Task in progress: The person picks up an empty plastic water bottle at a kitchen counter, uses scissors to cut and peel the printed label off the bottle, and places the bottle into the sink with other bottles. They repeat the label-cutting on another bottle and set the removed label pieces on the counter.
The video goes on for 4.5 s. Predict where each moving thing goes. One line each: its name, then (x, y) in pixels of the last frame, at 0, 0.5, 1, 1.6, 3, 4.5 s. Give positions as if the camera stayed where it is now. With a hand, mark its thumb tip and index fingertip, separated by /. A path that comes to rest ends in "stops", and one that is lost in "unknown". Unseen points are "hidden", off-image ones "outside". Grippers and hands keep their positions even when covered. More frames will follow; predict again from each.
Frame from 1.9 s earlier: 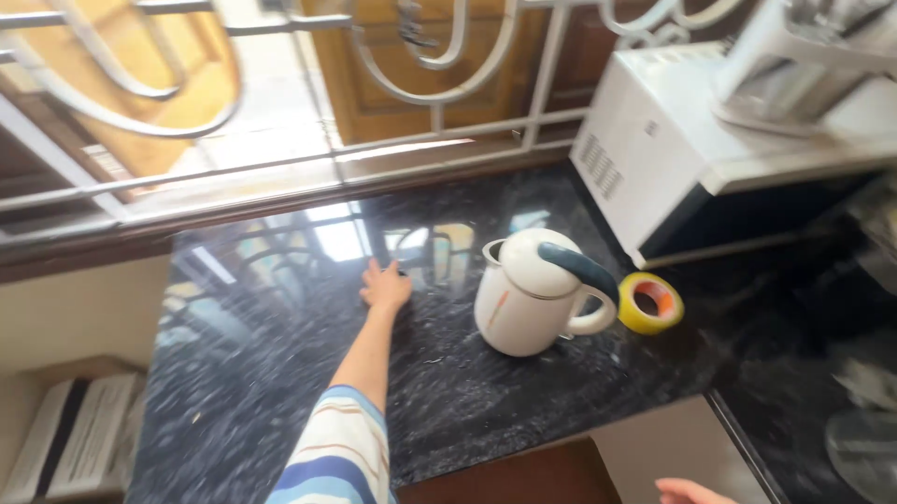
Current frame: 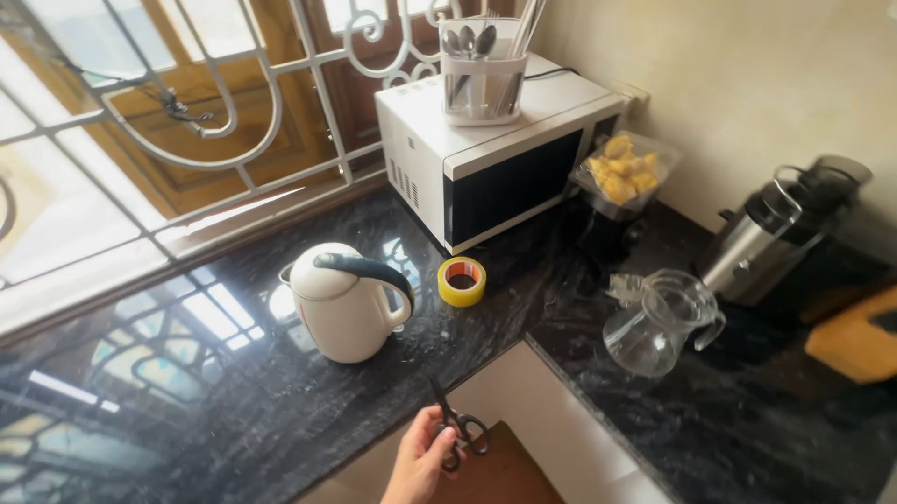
black scissors: (455, 424) (622, 444) (583, 442) outside outside outside
clear plastic bottle with blue cap: hidden hidden hidden (520, 499) (495, 495) (451, 492)
blue printed bottle label: hidden hidden hidden (525, 497) (499, 499) (451, 492)
left hand: (451, 430)/(453, 412) (489, 422)/(480, 406) (476, 402)/(470, 379) outside/(432, 453) (489, 502)/(492, 451) (459, 500)/(432, 446)

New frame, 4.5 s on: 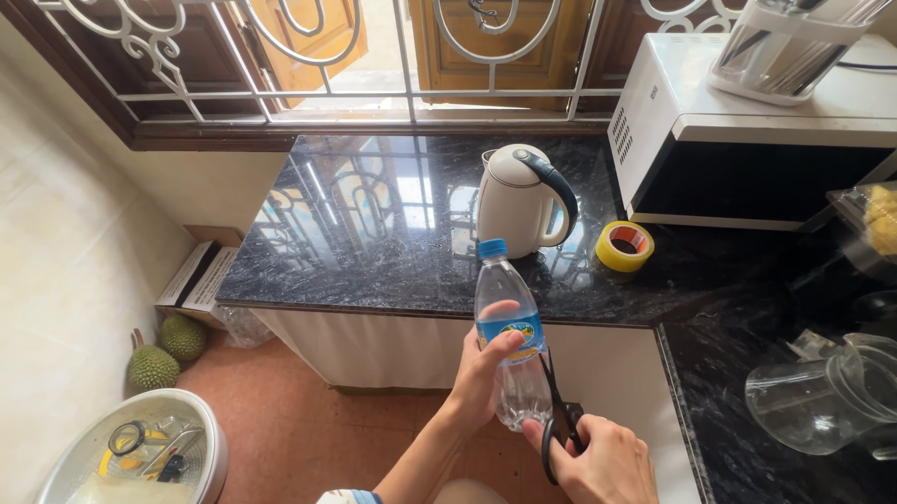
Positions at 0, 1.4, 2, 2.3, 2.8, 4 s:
black scissors: (558, 412) (622, 388) (694, 410) (723, 435) (720, 465) (654, 391)
clear plastic bottle with blue cap: (512, 336) (574, 350) (651, 356) (681, 389) (683, 404) (624, 343)
blue printed bottle label: (512, 336) (526, 344) (363, 280) (329, 224) (369, 227) (297, 293)
left hand: (515, 336)/(516, 306) (540, 331)/(559, 332) (362, 249)/(346, 267) (341, 226)/(315, 213) (368, 212)/(365, 220) (296, 243)/(274, 248)
right hand: (528, 428)/(580, 463) (576, 407)/(590, 362) (668, 387)/(656, 374) (688, 418)/(681, 408) (690, 433)/(683, 419) (631, 366)/(630, 365)

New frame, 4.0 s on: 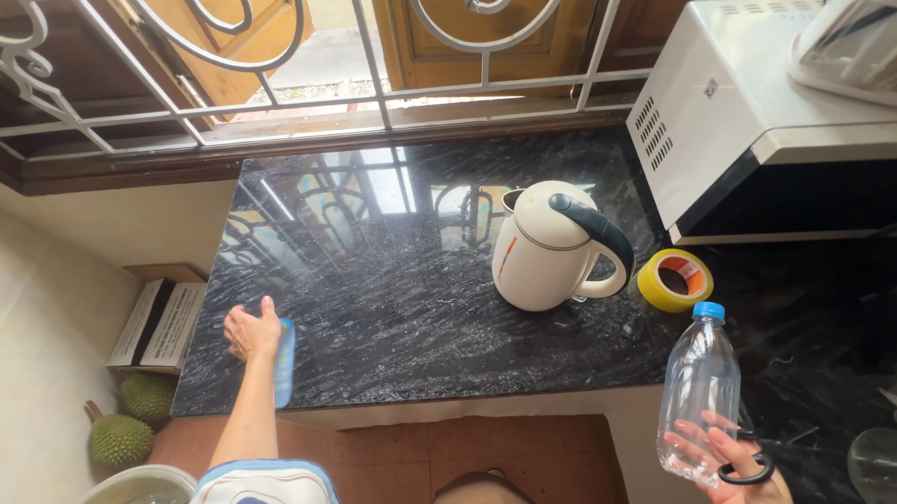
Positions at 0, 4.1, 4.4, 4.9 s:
black scissors: (750, 462) hidden outside outside
blue printed bottle label: (283, 361) (332, 410) stops
left hand: (272, 300)/(244, 308) outside outside outside/(844, 456)
right hand: (720, 434)/(706, 418) outside outside outside

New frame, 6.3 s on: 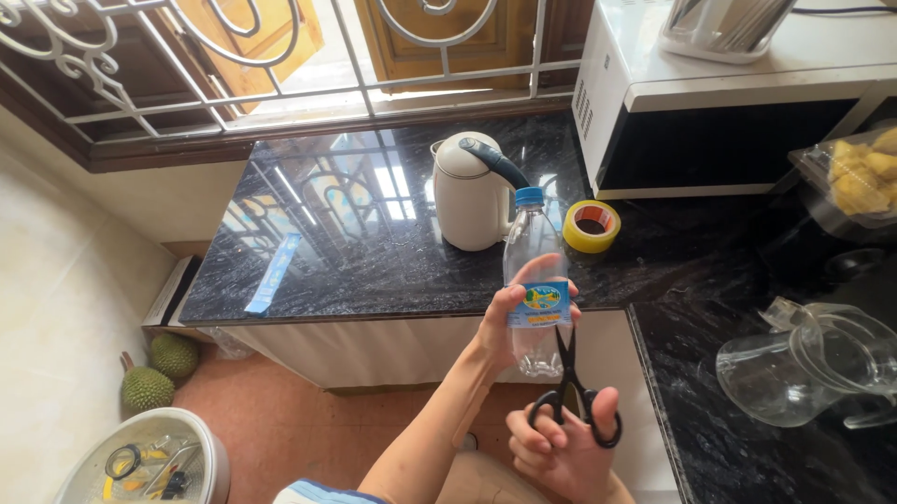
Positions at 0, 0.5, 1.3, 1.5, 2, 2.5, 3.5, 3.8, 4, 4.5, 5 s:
black scissors: (570, 381) (564, 373) (567, 375) (563, 373) (554, 372) (565, 367) (620, 332) (590, 314) (587, 303) (553, 273) (557, 352)
clear plastic bottle with blue cap: (537, 286) (525, 283) (515, 266) (516, 267) (516, 270) (523, 272) (531, 289) (528, 296) (530, 299) (547, 346) (515, 305)
blue printed bottle label: (540, 304) (528, 300) (518, 290) (519, 293) (519, 293) (526, 290) (536, 308) (531, 317) (519, 315) (545, 344) (514, 315)
left hand: (516, 289)/(556, 255) (505, 290)/(544, 255) (499, 283)/(534, 237) (502, 284)/(536, 237) (509, 281)/(531, 247) (526, 280)/(538, 255) (525, 291)/(535, 265) (534, 304)/(524, 270) (538, 312)/(523, 271) (534, 322)/(549, 291) (494, 292)/(516, 273)
right hand: (615, 388)/(568, 446) (613, 378)/(566, 441) (614, 371)/(578, 443) (614, 368)/(580, 443) (596, 374)/(563, 428) (543, 381)/(590, 412) (578, 330)/(570, 350) (558, 329)/(562, 328) (541, 321)/(541, 322) (533, 282)/(543, 277) (543, 358)/(568, 380)

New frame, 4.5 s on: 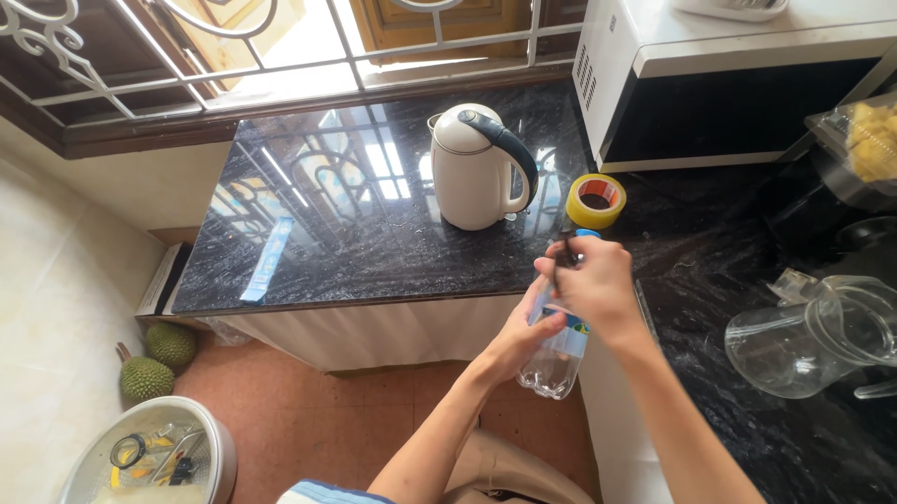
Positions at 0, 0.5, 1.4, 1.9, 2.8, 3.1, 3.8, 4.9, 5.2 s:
black scissors: (566, 253) (572, 336) (569, 329) (564, 326) (573, 300) (614, 294) (636, 319) (417, 264) (372, 253)
clear plastic bottle with blue cap: (561, 329) (525, 287) (523, 279) (519, 279) (546, 310) (538, 295) (544, 290) (390, 305) (205, 361)
blue printed bottle label: (559, 328) (525, 298) (523, 291) (520, 287) (549, 318) (544, 308) (555, 313) (586, 420) (362, 285)
left hand: (548, 305)/(560, 272) (504, 275)/(525, 254) (536, 297)/(513, 251) (533, 289)/(513, 257) (563, 317)/(547, 287) (535, 293)/(548, 282) (510, 281)/(563, 278) (351, 313)/(424, 284) (154, 385)/(241, 320)
right hand: (546, 263)/(556, 257) (557, 342)/(584, 363) (559, 355)/(613, 359) (546, 345)/(595, 375) (578, 318)/(584, 308) (591, 304)/(590, 307) (598, 314)/(597, 319) (623, 408)/(636, 404) (369, 275)/(373, 279)

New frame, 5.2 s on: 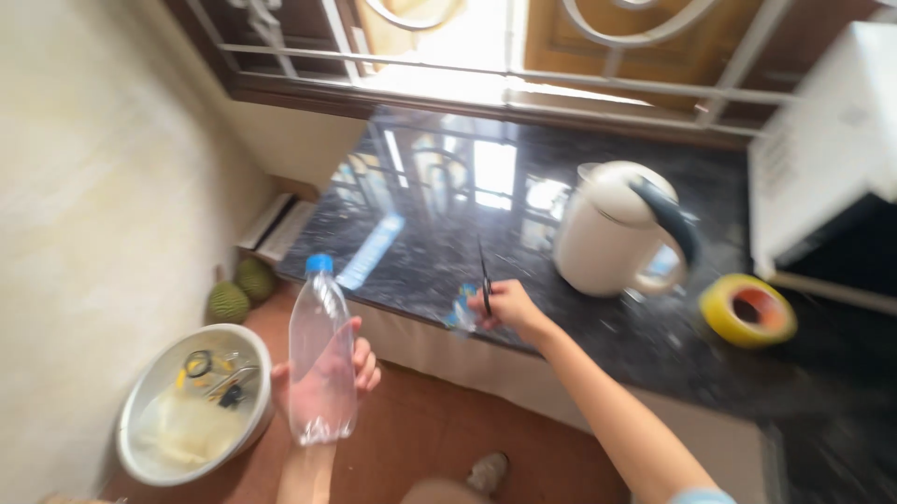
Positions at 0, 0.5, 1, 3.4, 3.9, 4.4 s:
black scissors: (485, 281) (482, 212) (760, 395) hidden hidden hidden
clear plastic bottle with blue cap: (322, 354) (327, 290) (612, 392) hidden hidden hidden
blue printed bottle label: (464, 309) (434, 252) (447, 262) stops
left hand: (277, 365)/(362, 323) (292, 290)/(358, 274) (593, 356)/(639, 389) outside outside outside
right hand: (475, 302)/(477, 307) (468, 227)/(479, 232) (722, 383)/(687, 370) unknown

